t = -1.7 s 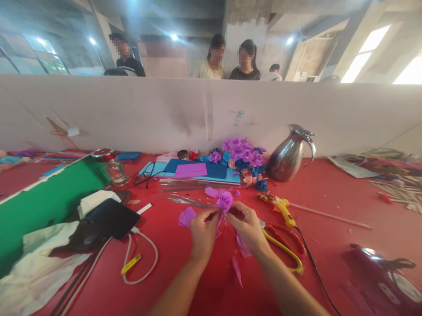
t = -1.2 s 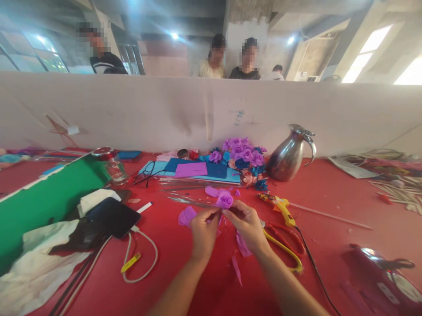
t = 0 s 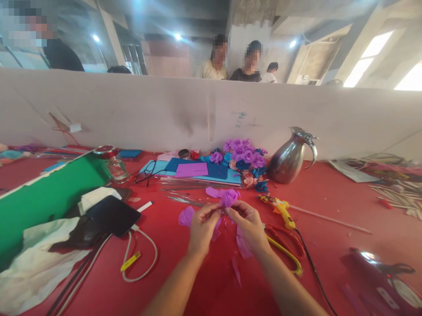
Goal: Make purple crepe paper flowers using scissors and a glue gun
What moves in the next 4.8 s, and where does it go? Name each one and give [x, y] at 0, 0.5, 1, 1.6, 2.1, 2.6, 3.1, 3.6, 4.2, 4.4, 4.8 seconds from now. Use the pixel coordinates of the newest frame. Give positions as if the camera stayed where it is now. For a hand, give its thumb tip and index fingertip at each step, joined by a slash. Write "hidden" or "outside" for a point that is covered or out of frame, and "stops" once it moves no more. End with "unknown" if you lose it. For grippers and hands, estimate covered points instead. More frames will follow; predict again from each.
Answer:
purple crepe paper rose: [228, 199] [229, 199] [226, 200] [227, 198] [226, 201] [222, 199] [221, 201] [218, 209] [221, 205] [222, 208] [219, 204]
left hand: [223, 210]/[224, 205] [222, 209]/[221, 206] [223, 208]/[219, 207] [223, 208]/[226, 209] [226, 213]/[226, 209] [225, 211]/[223, 212] [225, 212]/[227, 207] [222, 218]/[226, 215] [222, 214]/[225, 213] [223, 216]/[225, 214] [220, 211]/[222, 211]
right hand: [227, 210]/[226, 206] [225, 211]/[225, 209] [223, 212]/[220, 210] [225, 211]/[222, 210] [223, 215]/[220, 213] [222, 212]/[218, 207] [222, 212]/[222, 216] [219, 218]/[220, 221] [218, 215]/[219, 220] stops

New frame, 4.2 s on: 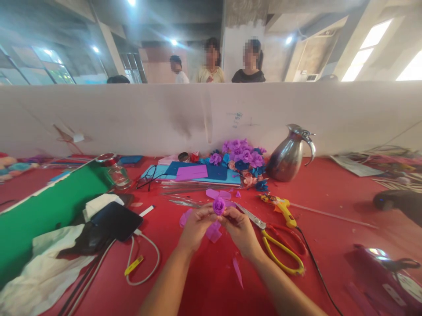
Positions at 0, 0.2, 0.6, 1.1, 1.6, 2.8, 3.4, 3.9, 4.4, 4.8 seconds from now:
purple crepe paper rose: [219, 206] [220, 210] [218, 205] [217, 204] [220, 207] [220, 208] [220, 210] [219, 205] [217, 206] [213, 199]
loose purple crepe paper petal: [214, 233] [213, 233] [213, 232] [213, 233] [214, 234] [215, 232] [214, 232] [213, 234] [228, 259] [228, 259]
left hand: [221, 215]/[223, 214] [221, 217]/[224, 215] [219, 212]/[221, 213] [220, 215]/[220, 215] [222, 215]/[222, 214] [219, 210]/[221, 208] [218, 212]/[222, 210] [217, 210]/[221, 208] [217, 210]/[220, 210] [214, 208]/[216, 206]
right hand: [216, 217]/[218, 221] [216, 216]/[216, 222] [217, 217]/[217, 219] [221, 216]/[222, 212] [221, 216]/[222, 217] [221, 217]/[223, 216] [227, 212]/[225, 210] [231, 210]/[227, 206] [224, 213]/[221, 213] [223, 215]/[219, 211]

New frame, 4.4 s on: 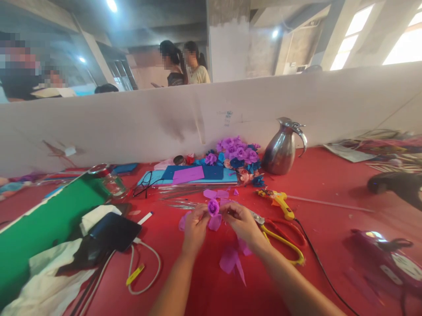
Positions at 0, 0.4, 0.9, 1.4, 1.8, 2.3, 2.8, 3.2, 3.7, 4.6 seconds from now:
purple crepe paper rose: [214, 207] [209, 200] [217, 204] [218, 205] [220, 208] [220, 205] [217, 204] [218, 206] [224, 209] [226, 218]
left hand: [214, 211]/[217, 211] [211, 209]/[213, 207] [216, 214]/[217, 210] [218, 212]/[220, 207] [218, 213]/[221, 209] [219, 212]/[221, 208] [217, 211]/[218, 207] [218, 212]/[219, 207] [220, 214]/[224, 211] [227, 223]/[227, 232]
right hand: [221, 214]/[218, 213] [220, 215]/[216, 212] [222, 214]/[220, 213] [226, 209]/[224, 207] [227, 212]/[223, 209] [227, 208]/[224, 211] [230, 207]/[227, 206] [224, 211]/[221, 207] [226, 206]/[222, 207] [225, 209]/[228, 219]

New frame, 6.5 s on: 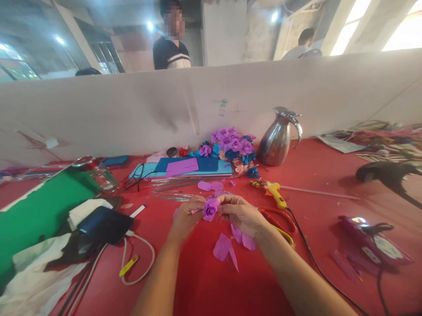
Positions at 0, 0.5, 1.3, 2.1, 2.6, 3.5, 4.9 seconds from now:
purple crepe paper rose: [210, 209] [209, 208] [213, 194] [212, 196] [213, 196] [212, 200] [212, 209]
left hand: [210, 210]/[212, 214] [209, 207]/[212, 212] [207, 204]/[210, 206] [207, 205]/[210, 202] [205, 205]/[209, 201] [209, 205]/[210, 201] [212, 207]/[213, 209]
right hand: [217, 212]/[217, 208] [216, 204]/[214, 201] [210, 208]/[212, 199] [219, 199]/[219, 201] [218, 201]/[218, 201] [220, 201]/[219, 202] [217, 202]/[216, 205]

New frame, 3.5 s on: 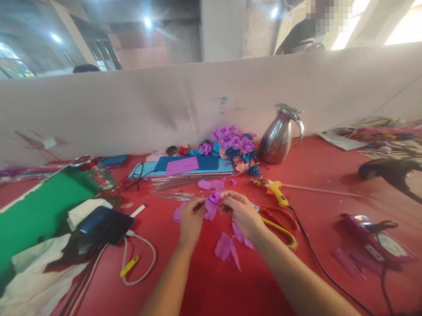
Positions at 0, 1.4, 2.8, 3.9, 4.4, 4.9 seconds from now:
purple crepe paper rose: [213, 199] [213, 208] [213, 205] [209, 203] [209, 200] [209, 198]
left hand: [210, 204]/[211, 200] [213, 207]/[214, 208] [206, 202]/[210, 204] [209, 205]/[208, 201] [209, 204]/[209, 203] [211, 203]/[211, 198]
right hand: [221, 200]/[220, 201] [218, 201]/[217, 204] [220, 198]/[221, 203] [214, 207]/[217, 209] [213, 209]/[215, 210] [218, 200]/[220, 210]

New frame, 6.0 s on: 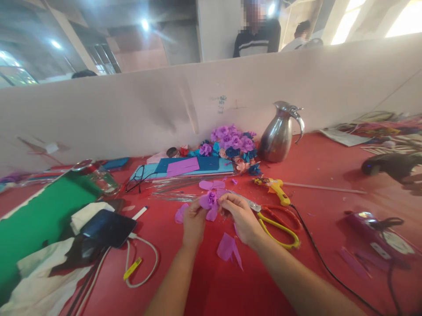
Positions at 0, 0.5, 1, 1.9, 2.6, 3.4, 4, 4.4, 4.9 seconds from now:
purple crepe paper rose: [210, 199] [209, 197] [209, 198] [214, 201] [215, 201] [215, 202] [213, 201] [215, 207] [218, 215]
left hand: [213, 204]/[213, 203] [214, 203]/[217, 205] [215, 204]/[218, 198] [213, 204]/[219, 203] [214, 205]/[219, 205] [213, 205]/[219, 207] [215, 206]/[219, 204] [215, 207]/[217, 216] [217, 214]/[216, 225]

